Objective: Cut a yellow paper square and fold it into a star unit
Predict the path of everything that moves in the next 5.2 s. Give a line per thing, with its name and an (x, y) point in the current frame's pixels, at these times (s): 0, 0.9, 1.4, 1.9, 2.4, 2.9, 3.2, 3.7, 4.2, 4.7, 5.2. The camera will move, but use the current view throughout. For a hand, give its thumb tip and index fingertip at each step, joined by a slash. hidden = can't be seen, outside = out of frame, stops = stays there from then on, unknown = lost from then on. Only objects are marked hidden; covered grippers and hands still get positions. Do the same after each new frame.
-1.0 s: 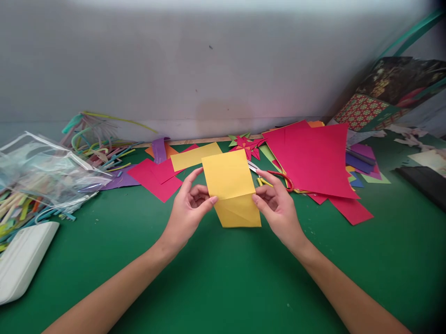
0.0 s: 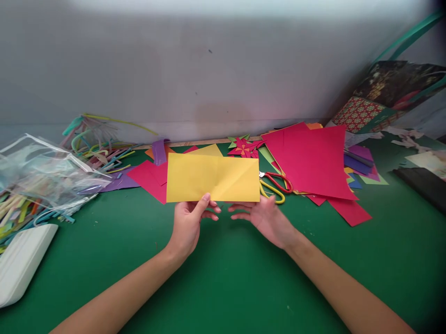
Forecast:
creased yellow paper strip: (213, 178) (200, 182) (200, 183) (207, 168) (222, 169) (223, 168) (195, 149) (183, 142) (199, 157) (201, 160) (200, 161)
scissors with red and yellow handles: (269, 180) (265, 177) (275, 167) (257, 178) (257, 179) (275, 172) (272, 173) (219, 216) (225, 211) stops
left hand: (212, 195)/(212, 198) (204, 192)/(203, 201) (205, 192)/(203, 201) (210, 181)/(211, 194) (221, 181)/(222, 200) (222, 181)/(221, 199) (201, 164)/(204, 177) (196, 161)/(200, 174) (211, 174)/(216, 190) stops
right hand: (270, 193)/(235, 194) (270, 185)/(268, 175) (272, 177)/(280, 168) (252, 182)/(247, 190) (248, 183)/(250, 187) (257, 179)/(264, 184) (271, 175)/(262, 191) (219, 226)/(214, 236) (225, 222)/(221, 232) stops

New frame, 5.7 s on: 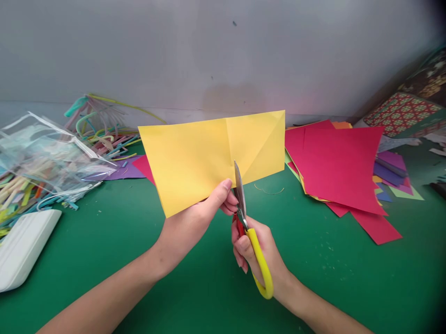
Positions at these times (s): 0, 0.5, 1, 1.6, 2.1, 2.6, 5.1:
creased yellow paper strip: (215, 159) (215, 158) (215, 158) (214, 158) (211, 164) (215, 165) (230, 158)
left hand: (231, 181)/(235, 200) (231, 181)/(235, 200) (232, 182)/(236, 202) (231, 181)/(235, 203) (231, 183)/(235, 206) (236, 185)/(236, 212) (219, 175)/(202, 110)
right hand: (237, 236)/(237, 242) (237, 238)/(239, 245) (235, 239)/(239, 246) (237, 238)/(241, 245) (236, 238)/(234, 242) (242, 237)/(233, 242) (246, 233)/(241, 240)

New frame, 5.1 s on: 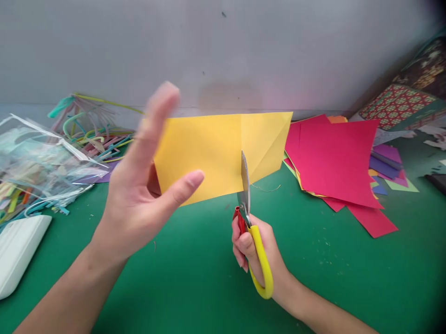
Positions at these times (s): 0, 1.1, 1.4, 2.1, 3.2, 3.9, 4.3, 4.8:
creased yellow paper strip: (223, 156) (222, 161) (224, 160) (224, 161) (222, 162) (221, 162) (220, 163) (220, 167)
left hand: (207, 175)/(184, 105) (210, 183)/(213, 143) (209, 182)/(212, 143) (208, 186)/(208, 139) (211, 187)/(209, 137) (210, 187)/(208, 136) (211, 187)/(209, 136) (212, 189)/(211, 139)

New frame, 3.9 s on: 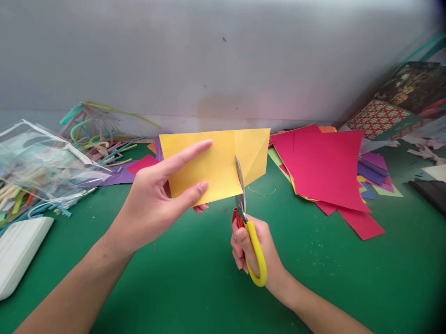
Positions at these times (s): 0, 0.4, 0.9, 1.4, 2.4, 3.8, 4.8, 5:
creased yellow paper strip: (220, 165) (219, 166) (219, 169) (233, 180) (237, 184) (222, 188) (212, 203) (210, 203)
scissors with red and yellow handles: (245, 217) (244, 217) (243, 217) (252, 214) (256, 213) (243, 218) (232, 225) (231, 225)
left hand: (210, 187)/(209, 143) (211, 187)/(210, 143) (211, 189)/(211, 146) (218, 198)/(225, 157) (222, 199)/(229, 163) (196, 173)/(197, 166) (208, 179)/(202, 191) (209, 180)/(203, 191)
right hand: (233, 228)/(237, 239) (232, 227)/(236, 240) (237, 226)/(233, 238) (248, 220)/(234, 232) (248, 217)/(238, 232) (234, 224)/(226, 231) (223, 235)/(222, 242) (222, 235)/(221, 244)

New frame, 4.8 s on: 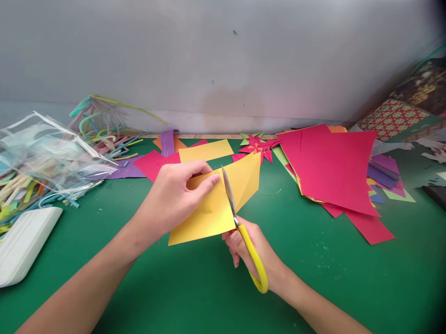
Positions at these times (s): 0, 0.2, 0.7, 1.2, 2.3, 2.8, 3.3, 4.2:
creased yellow paper strip: (220, 199) (217, 200) (220, 202) (220, 202) (221, 202) (221, 202) (222, 202) (227, 186)
scissors with red and yellow handles: (238, 223) (236, 223) (237, 225) (238, 225) (237, 225) (237, 225) (237, 225) (248, 215)
right hand: (229, 232)/(227, 240) (228, 233)/(226, 241) (228, 238)/(225, 243) (227, 236)/(227, 243) (224, 237)/(230, 245) (224, 236)/(230, 246) (223, 237)/(233, 248) (236, 223)/(239, 237)

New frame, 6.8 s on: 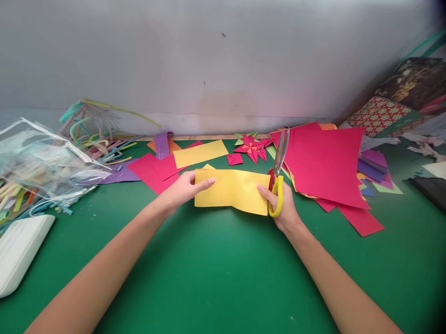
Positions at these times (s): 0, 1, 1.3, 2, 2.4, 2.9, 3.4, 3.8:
creased yellow paper strip: (233, 190) (230, 183) (231, 183) (236, 180) (240, 178) (238, 177) (205, 145) (196, 126)
scissors with red and yellow handles: (277, 174) (284, 172) (287, 171) (291, 174) (296, 174) (298, 175) (261, 195) (233, 217)
left hand: (215, 183)/(215, 182) (208, 173)/(206, 170) (213, 180)/(212, 176) (220, 184)/(218, 184) (199, 162)/(220, 171) (217, 179)/(216, 174) (184, 153)/(184, 151) (168, 141)/(169, 136)
right hand: (258, 186)/(260, 181) (262, 181)/(270, 179) (264, 180)/(272, 179) (291, 173)/(270, 187) (268, 179)/(279, 181) (270, 179)/(280, 182) (275, 202)/(242, 215) (233, 227)/(220, 230)

